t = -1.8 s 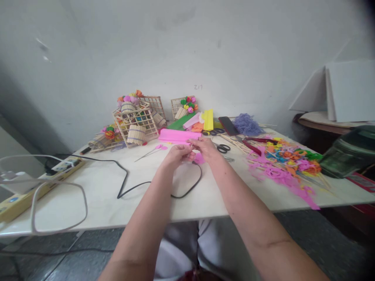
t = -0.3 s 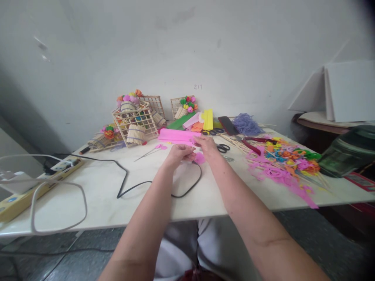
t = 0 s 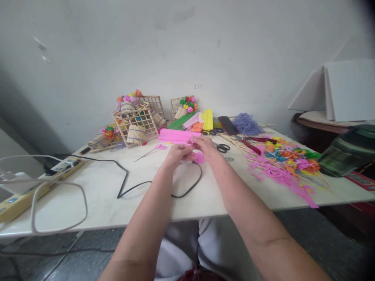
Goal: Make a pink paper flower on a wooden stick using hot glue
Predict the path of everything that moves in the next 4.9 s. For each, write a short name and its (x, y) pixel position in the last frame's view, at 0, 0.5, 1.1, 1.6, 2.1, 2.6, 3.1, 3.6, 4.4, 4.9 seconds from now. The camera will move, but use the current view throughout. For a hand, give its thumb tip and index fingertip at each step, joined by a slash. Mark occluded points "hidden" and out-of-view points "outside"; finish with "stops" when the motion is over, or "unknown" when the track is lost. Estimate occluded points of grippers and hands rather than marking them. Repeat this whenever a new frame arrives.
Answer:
pink paper flower on a wooden stick: (192, 147) (192, 146) (194, 144) (194, 143) (194, 145) (197, 134) hidden hidden hidden (182, 144)
left hand: (194, 148)/(193, 150) (194, 149)/(193, 151) (194, 150)/(194, 152) (194, 150)/(194, 152) (195, 149)/(194, 151) (191, 147)/(188, 152) (163, 143)/(163, 145) (153, 155)/(153, 153) (169, 145)/(169, 145) (182, 143)/(181, 142)
right hand: (192, 137)/(191, 141) (191, 139)/(192, 142) (194, 137)/(195, 141) (195, 136)/(194, 141) (193, 138)/(195, 140) (195, 134)/(192, 133) (203, 131)/(202, 135) (204, 139)/(204, 142) (201, 158)/(199, 158) (197, 144)/(196, 144)

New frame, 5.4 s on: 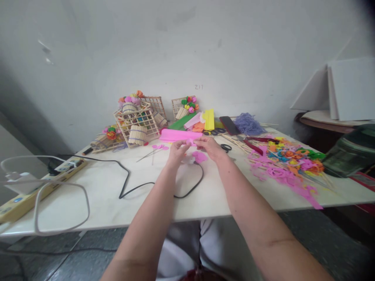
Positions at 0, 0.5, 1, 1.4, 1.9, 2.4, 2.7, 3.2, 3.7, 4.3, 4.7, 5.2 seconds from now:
pink paper flower on a wooden stick: (190, 143) (191, 147) (191, 147) (190, 146) (190, 146) (195, 146) (197, 149) stops
left hand: (191, 144)/(190, 145) (190, 143)/(190, 145) (191, 144)/(189, 145) (190, 143)/(188, 145) (190, 143)/(188, 145) (193, 145)/(193, 148) (198, 150)/(198, 152) stops
right hand: (194, 142)/(194, 143) (213, 149)/(211, 149) (214, 150)/(212, 150) (213, 147)/(210, 149) (207, 143)/(203, 142) (199, 142)/(200, 142) stops

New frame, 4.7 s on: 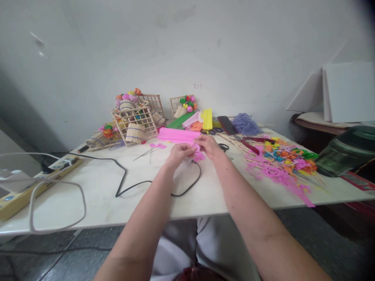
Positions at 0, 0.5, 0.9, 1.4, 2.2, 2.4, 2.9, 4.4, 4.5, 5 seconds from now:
pink paper flower on a wooden stick: (196, 148) (196, 147) (192, 144) (184, 142) (180, 140) (179, 140) (179, 141) (180, 142) (180, 142) (186, 145)
left hand: (196, 150)/(195, 151) (197, 151)/(196, 152) (192, 145)/(191, 147) (185, 140)/(184, 141) (179, 138)/(179, 140) (178, 138)/(178, 139) (178, 139)/(178, 139) (179, 139)/(178, 141) (179, 139)/(177, 142) (184, 141)/(182, 143)
right hand: (194, 141)/(198, 142) (194, 140)/(195, 141) (194, 138)/(193, 140) (189, 146)/(187, 148) (186, 147)/(188, 149) (186, 150)/(188, 151) (185, 153)/(187, 154) (186, 155)/(188, 156) (186, 155)/(188, 156) (190, 139)/(190, 146)

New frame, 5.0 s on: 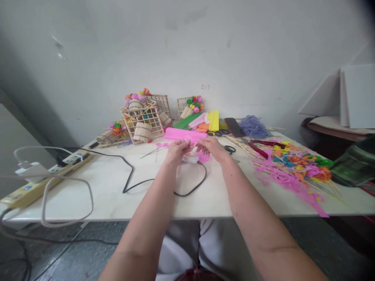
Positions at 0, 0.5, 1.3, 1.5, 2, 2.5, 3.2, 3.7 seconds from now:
pink paper flower on a wooden stick: (192, 145) (197, 147) (200, 146) (201, 146) (201, 146) (187, 141) (170, 133) (171, 131)
white hot glue gun: (190, 158) (190, 158) (190, 158) (190, 158) (190, 158) (190, 158) (183, 157) (183, 155)
left hand: (190, 141)/(189, 144) (198, 147)/(196, 150) (202, 147)/(200, 150) (202, 147)/(201, 150) (201, 148)/(200, 148) (189, 140)/(188, 140) (174, 135)/(173, 133) (176, 135)/(174, 133)
right hand: (197, 139)/(196, 147) (196, 142)/(199, 145) (197, 138)/(201, 143) (197, 138)/(202, 142) (198, 137)/(202, 142) (196, 141)/(199, 146) (183, 161)/(186, 154) (181, 160)/(182, 150)

